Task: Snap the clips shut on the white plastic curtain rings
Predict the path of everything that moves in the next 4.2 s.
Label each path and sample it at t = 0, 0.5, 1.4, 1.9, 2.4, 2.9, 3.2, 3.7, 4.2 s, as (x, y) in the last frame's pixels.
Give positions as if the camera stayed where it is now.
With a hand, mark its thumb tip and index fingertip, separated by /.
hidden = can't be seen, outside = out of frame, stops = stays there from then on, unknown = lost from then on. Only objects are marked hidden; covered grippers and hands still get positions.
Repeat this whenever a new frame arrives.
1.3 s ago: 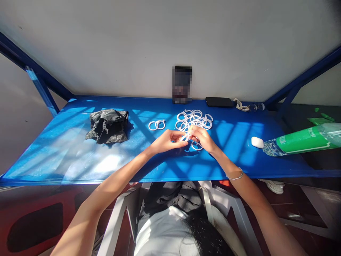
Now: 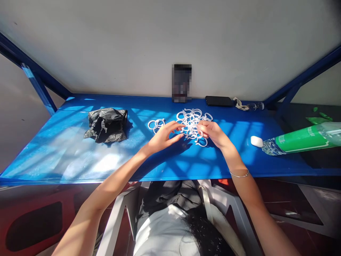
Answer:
white plastic curtain ring: (202, 131) (185, 131) (185, 130) (185, 134) (184, 134) (170, 128) (168, 129) (166, 132) (165, 132)
white plastic curtain ring: (201, 142) (201, 142) (201, 142) (201, 142) (201, 142) (201, 142) (201, 142) (198, 145) (188, 134)
left hand: (183, 134)/(186, 129) (185, 131)/(185, 124) (182, 126)/(179, 127) (185, 130)/(180, 143) (185, 131)/(178, 144) (171, 127)/(171, 129) (167, 125)/(165, 126) (169, 130)/(164, 132) (190, 142)/(191, 129)
right hand: (194, 126)/(199, 133) (184, 132)/(185, 136) (188, 126)/(189, 134) (188, 129)/(190, 139) (186, 130)/(190, 142) (198, 128)/(200, 130) (202, 136)/(205, 135) (200, 141)/(202, 142) (186, 133)/(189, 133)

